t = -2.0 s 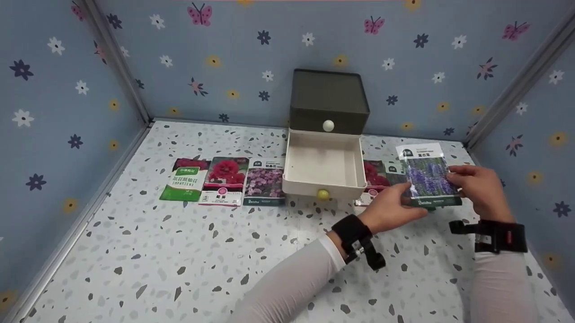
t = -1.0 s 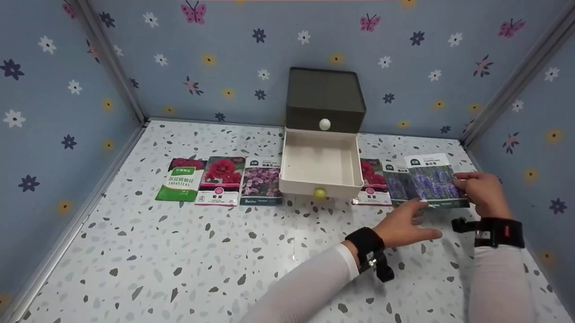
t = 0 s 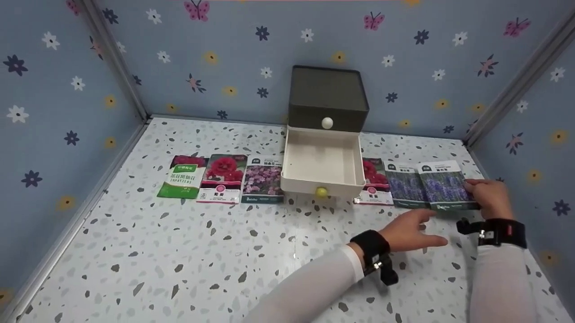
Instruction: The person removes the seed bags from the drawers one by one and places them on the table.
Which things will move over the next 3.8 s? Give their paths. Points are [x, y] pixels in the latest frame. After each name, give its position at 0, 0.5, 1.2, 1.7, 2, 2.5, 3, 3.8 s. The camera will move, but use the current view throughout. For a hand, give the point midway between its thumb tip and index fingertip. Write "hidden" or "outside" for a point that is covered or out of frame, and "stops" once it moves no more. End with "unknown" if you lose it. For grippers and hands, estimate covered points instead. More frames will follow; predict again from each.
left hand: [433, 221] [427, 221] [420, 219] [418, 219] [416, 218] [414, 217] [412, 214] [399, 186]
right hand: [460, 177] [462, 178] [468, 177] [467, 178] [461, 184] [461, 189] [459, 184] [427, 152]

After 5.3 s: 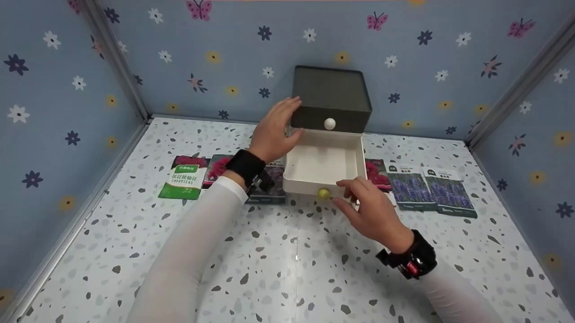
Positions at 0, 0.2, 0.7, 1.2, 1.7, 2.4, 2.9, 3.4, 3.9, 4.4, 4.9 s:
white drawer with yellow knob: [325, 166] [325, 166] [325, 166] [325, 165] [326, 159] [327, 148] [325, 142] stops
right hand: [329, 190] [322, 192] [314, 194] [315, 192] [316, 183] [317, 161] [317, 147] [317, 141] [318, 144] [314, 159] [315, 161]

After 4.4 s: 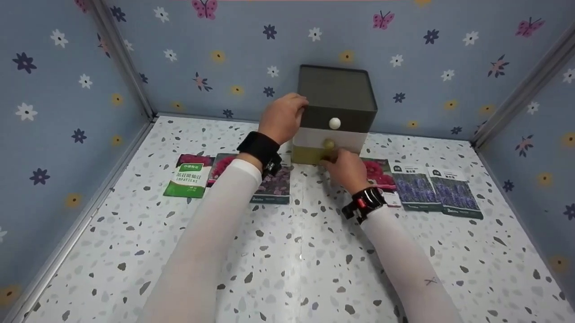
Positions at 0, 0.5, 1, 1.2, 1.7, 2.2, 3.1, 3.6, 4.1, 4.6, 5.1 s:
yellow-green drawer: [314, 156] [315, 157] [316, 156] [316, 157] [319, 159] [323, 167] [325, 174] [326, 177] stops
right hand: [319, 159] [319, 160] [319, 158] [318, 158] [320, 165] [319, 175] [318, 193] [318, 199] [318, 202] stops

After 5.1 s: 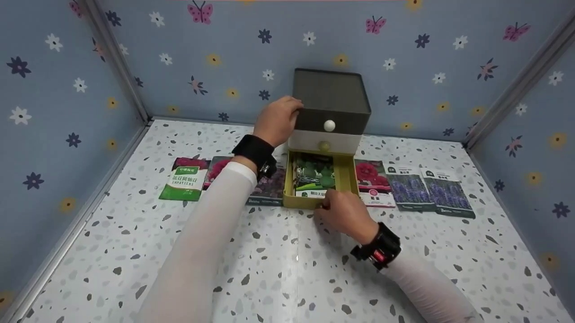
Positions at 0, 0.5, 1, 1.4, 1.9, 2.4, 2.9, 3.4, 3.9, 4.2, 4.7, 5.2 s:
left hand: [295, 105] [295, 105] [285, 98] [292, 139] [303, 174] [299, 183] [300, 188] [300, 187] [297, 180] [298, 170] [295, 168] [293, 173]
right hand: [315, 208] [315, 204] [326, 183] [323, 182] [325, 179] [323, 182] [321, 186] [320, 187] [325, 181] [325, 178] stops

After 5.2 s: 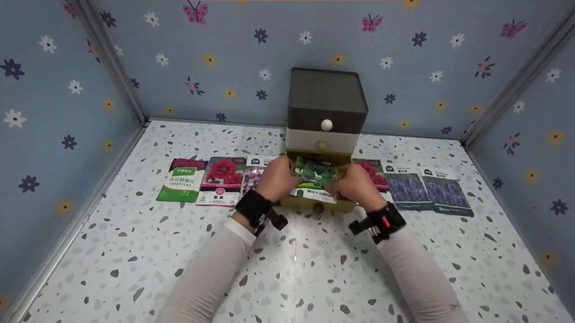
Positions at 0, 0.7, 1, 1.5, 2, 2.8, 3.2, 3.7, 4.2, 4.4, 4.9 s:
green gourd seed packet: [315, 178] [311, 181] [305, 182] [295, 188] [274, 198] [255, 218] [253, 227] [254, 233] [254, 237] stops
left hand: [290, 173] [285, 173] [280, 175] [270, 181] [250, 190] [228, 210] [228, 218] [230, 225] [231, 228] stops
right hand: [325, 176] [320, 182] [315, 184] [307, 184] [287, 190] [269, 212] [267, 220] [269, 229] [268, 234] stops

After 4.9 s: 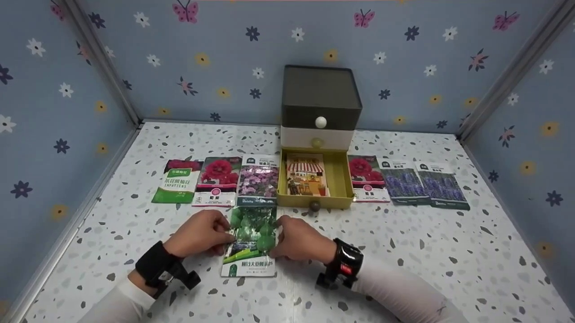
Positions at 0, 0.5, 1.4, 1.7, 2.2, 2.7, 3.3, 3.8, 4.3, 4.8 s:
left hand: [227, 231] [227, 232] [227, 232] [226, 232] [230, 217] [254, 194] [287, 178] [288, 181] stops
right hand: [266, 237] [266, 240] [265, 239] [269, 236] [288, 213] [311, 189] [313, 176] [313, 178] stops

